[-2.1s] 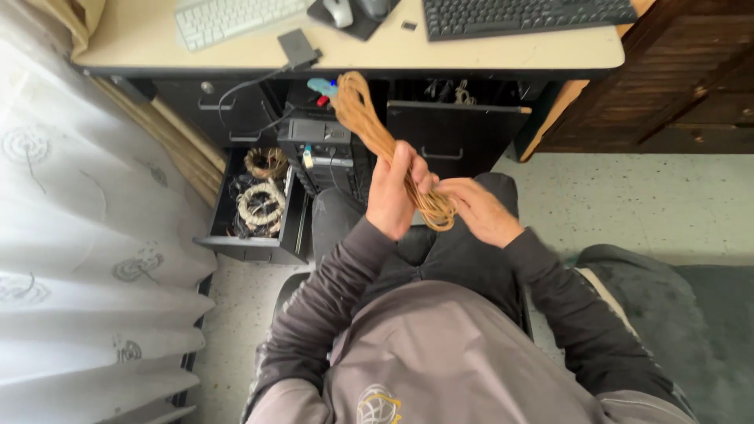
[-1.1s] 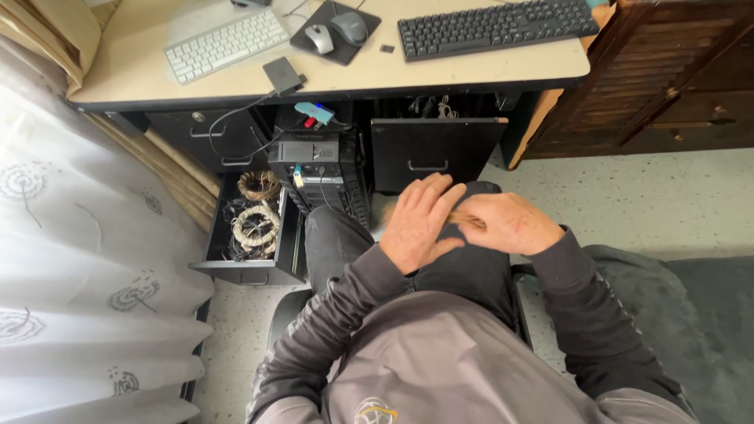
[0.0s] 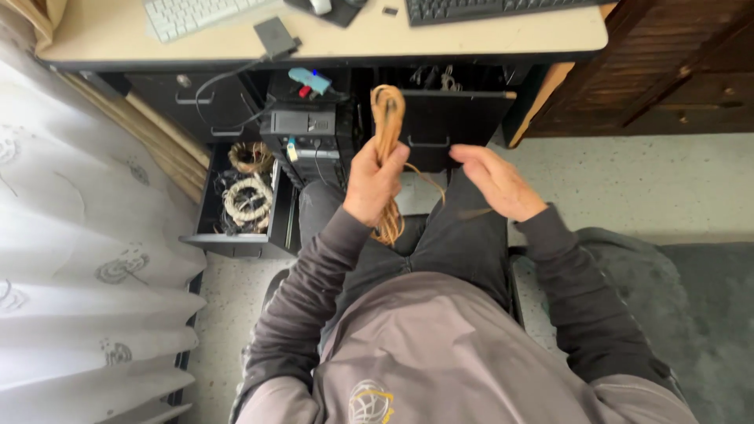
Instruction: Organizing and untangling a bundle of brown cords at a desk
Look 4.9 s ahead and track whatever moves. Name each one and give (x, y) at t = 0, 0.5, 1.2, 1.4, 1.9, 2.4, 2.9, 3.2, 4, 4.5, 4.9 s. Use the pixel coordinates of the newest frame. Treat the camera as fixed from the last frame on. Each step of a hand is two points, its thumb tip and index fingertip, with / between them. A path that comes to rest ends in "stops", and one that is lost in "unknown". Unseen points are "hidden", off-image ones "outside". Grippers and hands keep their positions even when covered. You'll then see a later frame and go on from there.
brown cord bundle with yellow plug: (386, 163) (344, 142) (374, 158) (362, 155) (418, 157) (434, 177) (346, 139) (326, 144) (412, 180) (401, 175) (321, 148)
left hand: (406, 148)/(403, 151) (356, 126)/(354, 134) (375, 130)/(389, 150) (354, 124)/(366, 143) (411, 170)/(380, 190) (421, 191)/(421, 180) (345, 120)/(361, 128) (290, 111)/(310, 130) (378, 133)/(338, 89) (416, 171)/(409, 180) (273, 115)/(299, 127)
right hand: (468, 163)/(455, 150) (546, 135)/(542, 137) (432, 166)/(420, 143) (394, 238)/(388, 176) (442, 185)/(456, 197) (463, 178)/(441, 191) (499, 133)/(491, 137) (497, 165)/(500, 161) (438, 205)/(430, 198) (460, 167)/(435, 173) (511, 133)/(501, 138)

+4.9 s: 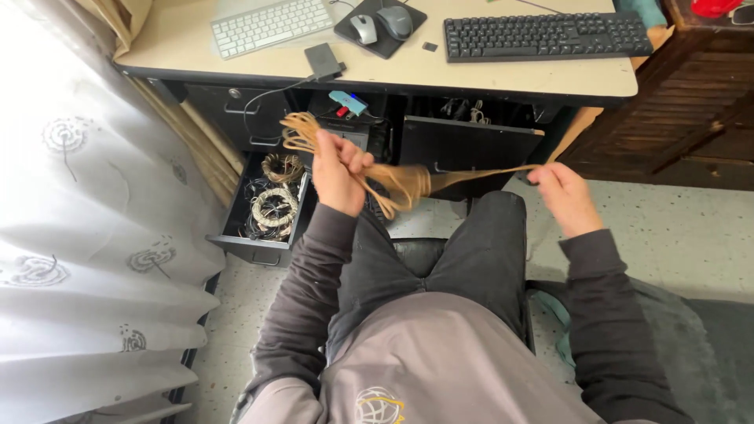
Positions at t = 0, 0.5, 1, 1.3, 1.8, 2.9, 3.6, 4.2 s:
brown cord bundle with yellow plug: (356, 165) (393, 179) (435, 194) (454, 215) (397, 183) (409, 179) (415, 184) (378, 170)
left hand: (318, 130)/(339, 144) (380, 152)/(399, 168) (402, 154)/(362, 119) (457, 231)/(463, 211) (414, 161)/(416, 172) (373, 137)/(327, 123) (429, 172)/(432, 184) (367, 142)/(379, 157)
right hand: (540, 169)/(529, 173) (411, 253)/(427, 171) (464, 220)/(461, 218) (456, 224)/(453, 223) (493, 171)/(482, 176) (454, 214)/(447, 207) (474, 193)/(470, 179) (477, 195)/(468, 173)

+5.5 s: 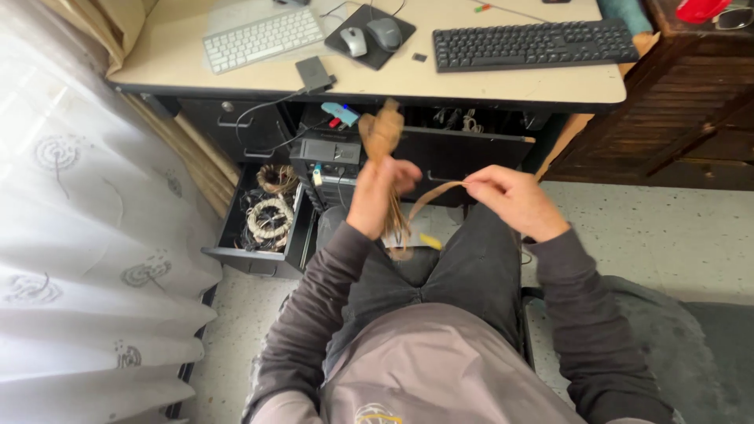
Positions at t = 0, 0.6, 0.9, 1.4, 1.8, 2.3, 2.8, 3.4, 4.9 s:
brown cord bundle with yellow plug: (386, 177) (365, 173) (375, 178) (448, 213) (400, 189) (359, 175) (396, 184) (452, 215) (388, 181)
left hand: (390, 158)/(400, 177) (356, 150)/(372, 164) (365, 154)/(368, 156) (461, 235)/(459, 189) (405, 168)/(416, 193) (343, 150)/(360, 161) (368, 152)/(375, 155) (447, 228)/(442, 222) (385, 166)/(404, 177)
right hand: (468, 184)/(464, 177) (433, 213)/(433, 175) (416, 218)/(410, 205) (449, 223)/(446, 209) (483, 188)/(479, 178) (474, 205)/(472, 188) (435, 219)/(433, 214) (453, 223)/(452, 212) (397, 257)/(404, 208)

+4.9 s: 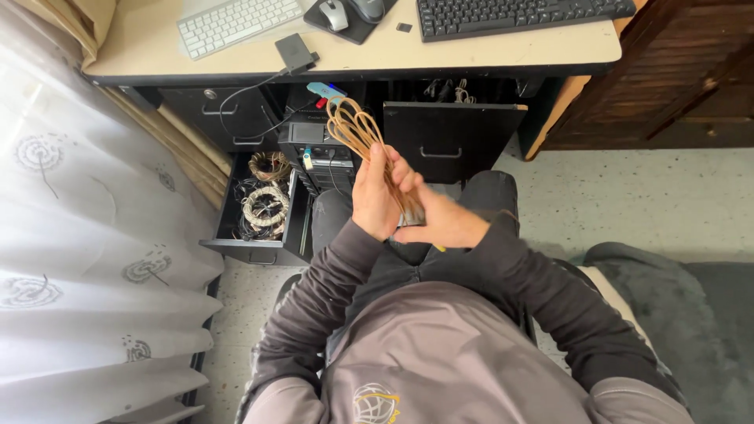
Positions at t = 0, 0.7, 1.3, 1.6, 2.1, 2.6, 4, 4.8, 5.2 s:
brown cord bundle with yellow plug: (379, 160) (449, 198) (330, 153) (373, 159) (406, 164) (445, 195) (397, 162) (363, 152) (330, 153)
left hand: (375, 144)/(395, 155) (443, 211)/(448, 191) (310, 133)/(331, 145) (374, 144)/(390, 158) (320, 125)/(285, 127) (442, 202)/(437, 200) (336, 124)/(302, 119) (367, 138)/(378, 156) (313, 127)/(336, 140)
right hand: (393, 237)/(398, 187) (453, 205)/(461, 221) (513, 175)/(520, 185) (396, 228)/(392, 177) (455, 195)/(450, 198) (461, 205)/(448, 197) (445, 196)/(443, 202) (470, 174)/(459, 186) (503, 186)/(503, 177)

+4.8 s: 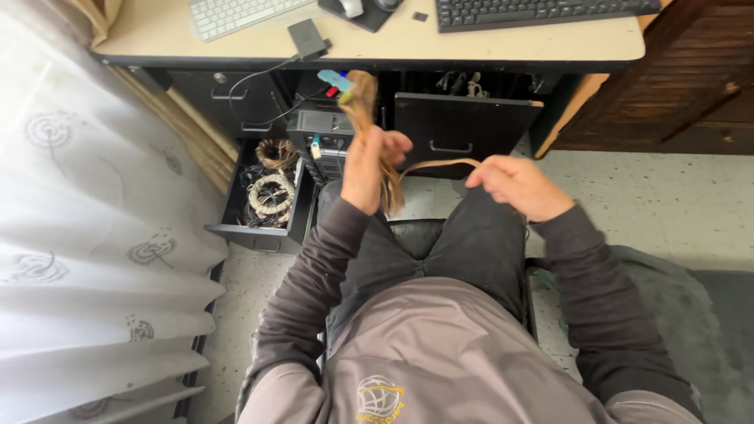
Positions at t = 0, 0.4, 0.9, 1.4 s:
brown cord bundle with yellow plug: (372, 141) (339, 141) (384, 152) (455, 182)
left hand: (377, 128)/(387, 146) (322, 114)/(345, 128) (374, 125)/(374, 125) (454, 193)/(458, 160)
right hand: (480, 169)/(469, 180) (513, 182)/(512, 172) (434, 199)/(417, 194) (451, 189)/(448, 205)

